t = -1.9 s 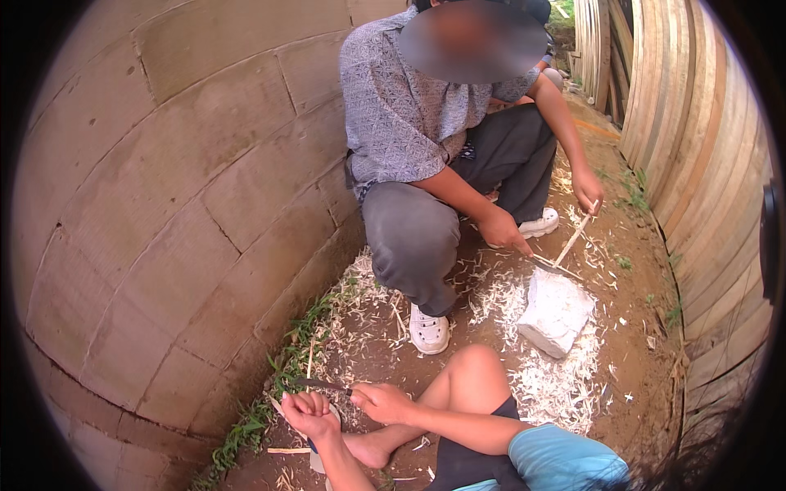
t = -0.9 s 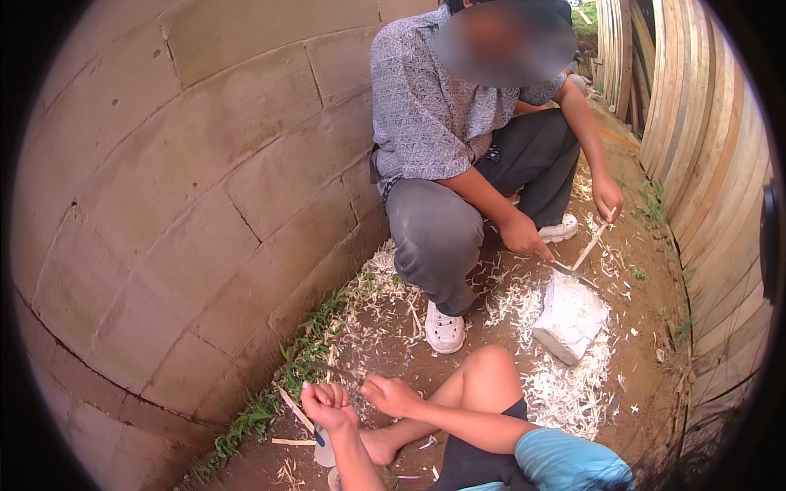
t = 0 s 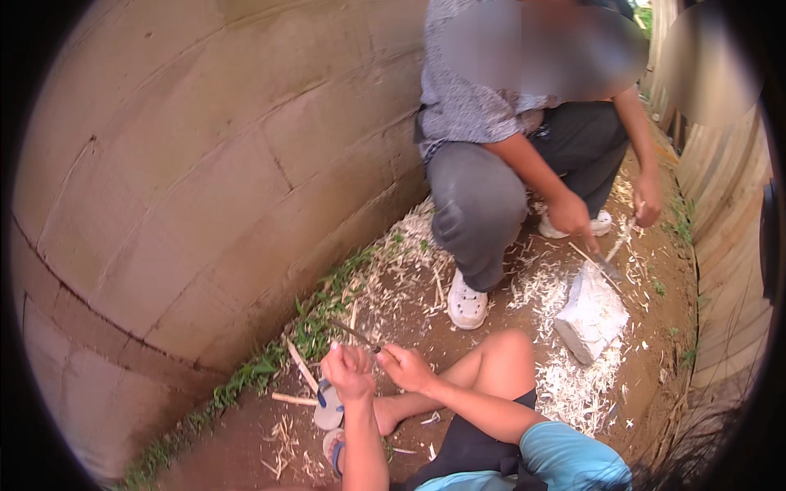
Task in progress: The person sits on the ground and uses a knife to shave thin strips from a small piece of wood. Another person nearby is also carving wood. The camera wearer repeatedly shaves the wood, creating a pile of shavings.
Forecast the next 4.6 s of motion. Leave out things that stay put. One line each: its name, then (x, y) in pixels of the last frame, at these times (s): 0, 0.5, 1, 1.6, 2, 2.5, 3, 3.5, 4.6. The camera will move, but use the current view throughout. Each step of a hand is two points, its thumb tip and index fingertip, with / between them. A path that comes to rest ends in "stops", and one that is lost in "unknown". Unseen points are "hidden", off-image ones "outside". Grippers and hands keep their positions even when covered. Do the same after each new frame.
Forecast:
curved knife with wooden handle: (362, 340) hidden hidden hidden hidden (402, 334) hidden hidden hidden
thin pale wooden stick: (351, 324) (354, 323) (368, 328) (375, 330) (392, 329) (364, 326) (375, 323) (383, 324) (387, 330)
left hand: (334, 341)/(348, 369) (366, 342)/(378, 373) (407, 342)/(411, 368) (420, 346)/(421, 373) (437, 347)/(435, 375) (399, 342)/(403, 371) (420, 345)/(414, 372) (430, 344)/(423, 372) (442, 350)/(433, 379)
right hand: (382, 352)/(386, 354) (390, 345)/(391, 355) (399, 342)/(399, 349) (405, 335)/(404, 345) (410, 327)/(405, 340) (400, 332)/(406, 340) (403, 334)/(408, 344) (403, 335)/(410, 343) (417, 329)/(413, 343)

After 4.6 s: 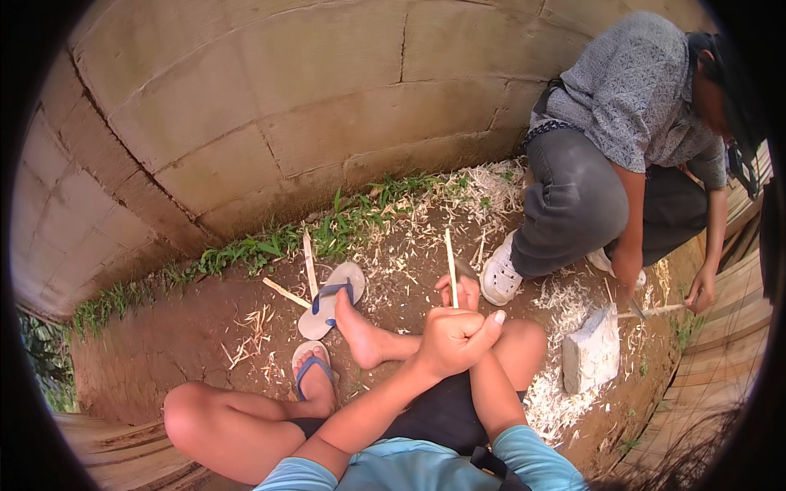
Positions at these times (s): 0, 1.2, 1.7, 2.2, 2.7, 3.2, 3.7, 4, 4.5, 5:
curved knife with wooden handle: hidden hidden (450, 280) (455, 270) (462, 266) (455, 253) (463, 259) (465, 254) (448, 258) (440, 266)
left hand: (500, 316)/(474, 342) (482, 301)/(460, 327) (483, 307)/(462, 334) (496, 331)/(468, 354) (495, 341)/(463, 360) (489, 325)/(458, 345) (489, 325)/(458, 346) (475, 320)/(446, 345) (435, 299)/(421, 335) (449, 303)/(432, 332)
right hand: (458, 280)/(442, 290) (440, 291)/(440, 296) (460, 290)/(443, 295) (448, 287)/(445, 296) (456, 281)/(459, 290) (454, 276)/(459, 283) (457, 271)/(463, 282) (462, 271)/(465, 281) (455, 277)/(459, 284) (445, 281)/(448, 292)

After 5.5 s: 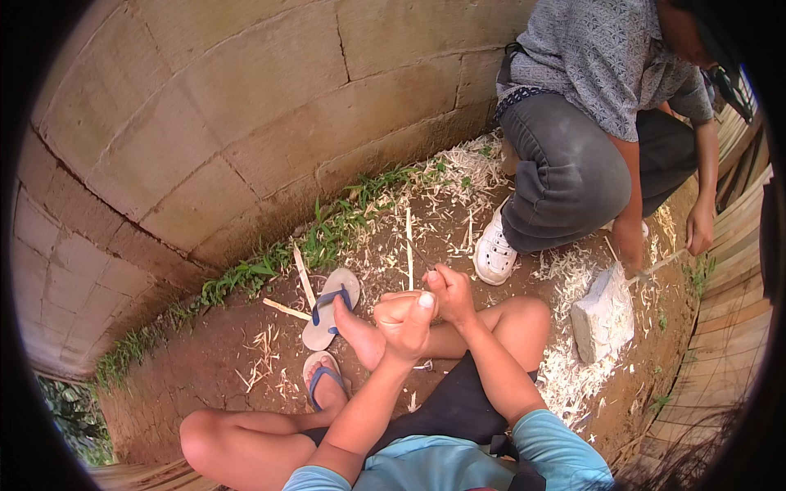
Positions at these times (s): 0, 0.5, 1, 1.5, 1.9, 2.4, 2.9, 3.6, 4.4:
curved knife with wooden handle: (426, 268) (424, 257) (419, 248) (482, 226) (486, 223) (485, 220) (420, 243) (414, 257) (417, 253)
thin pale wooden stick: (410, 252) (406, 254) (405, 255) (437, 262) (439, 262) (450, 258) (399, 222) (399, 214) (399, 210)
left hand: (422, 296)/(414, 326) (418, 295)/(409, 329) (406, 294)/(406, 333) (383, 267)/(391, 308) (386, 261)/(396, 285) (436, 276)/(430, 278) (385, 254)/(396, 262) stops
right hand: (428, 273)/(435, 283) (424, 271)/(432, 277) (423, 264)/(433, 278) (467, 247)/(449, 258) (457, 246)/(458, 254) (458, 245)/(458, 252) (427, 266)/(442, 265) (422, 273)/(435, 270) (430, 268)/(439, 265)

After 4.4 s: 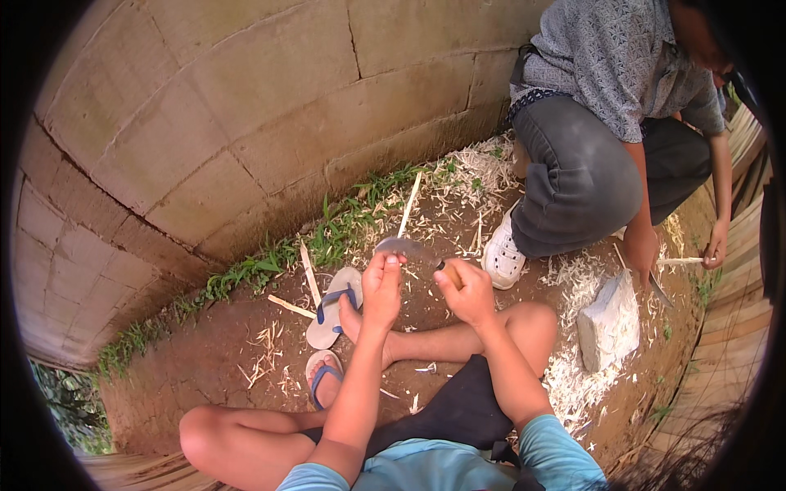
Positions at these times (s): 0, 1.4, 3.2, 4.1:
curved knife with wooden handle: (425, 255) (405, 270) (420, 236) (407, 246)
thin pale wooden stick: (408, 211) (394, 223) (403, 223) (411, 226)
right hand: (437, 270)/(447, 267) (419, 282)/(428, 275) (427, 260)/(437, 249) (430, 256)/(441, 259)

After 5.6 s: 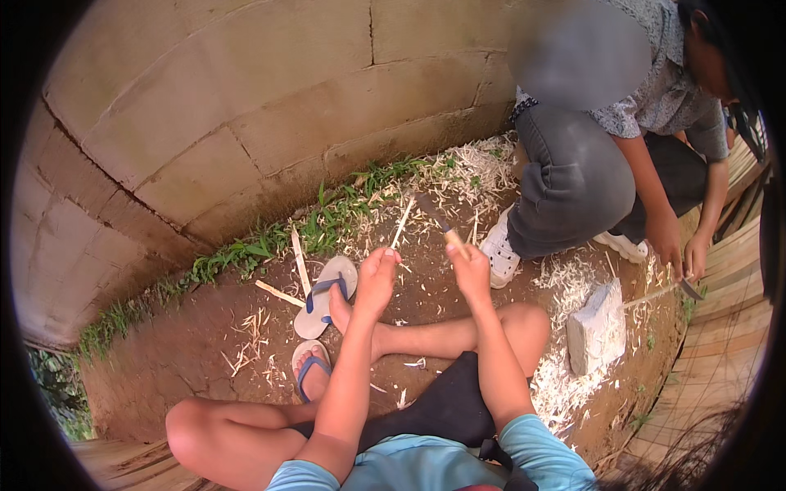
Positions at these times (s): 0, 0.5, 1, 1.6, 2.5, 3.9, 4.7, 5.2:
curved knife with wooden handle: (441, 221) (404, 232) (397, 248) (410, 241) (414, 228) (411, 243) (406, 230) (388, 250)
thin pale wooden stick: (402, 226) (397, 222) (392, 218) (397, 220) (387, 228) (391, 228) (385, 227) (386, 223)
right hand: (452, 245)/(453, 258) (419, 262)/(428, 261) (416, 271)/(427, 269) (426, 272)/(432, 255) (425, 251)/(434, 250) (423, 253)/(429, 251) (416, 254)/(428, 252) (407, 264)/(417, 260)

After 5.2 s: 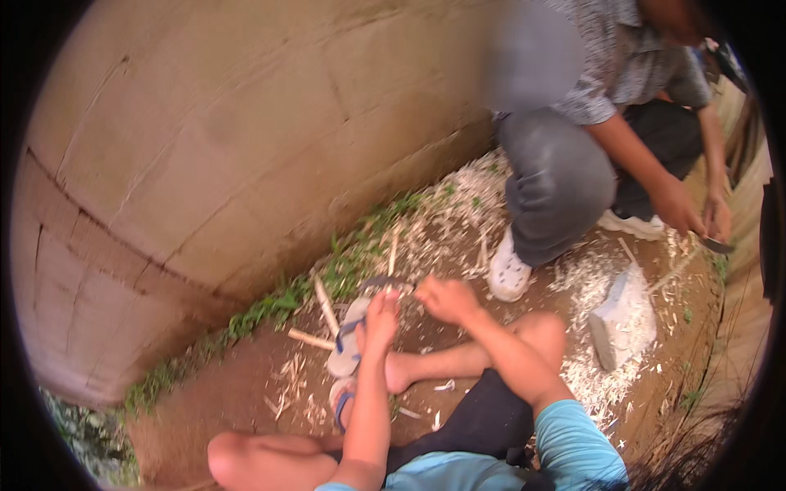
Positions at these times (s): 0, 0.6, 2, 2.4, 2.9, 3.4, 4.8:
curved knife with wooden handle: (398, 284) (404, 288) (407, 270) (402, 282) (402, 274) (400, 288) (395, 300)
thin pale wooden stick: (392, 259) (392, 271) (412, 277) (411, 278) (411, 278) (404, 276) (409, 280)
left hand: (391, 294)/(397, 294) (392, 297)/(397, 298) (413, 311)/(419, 305) stops

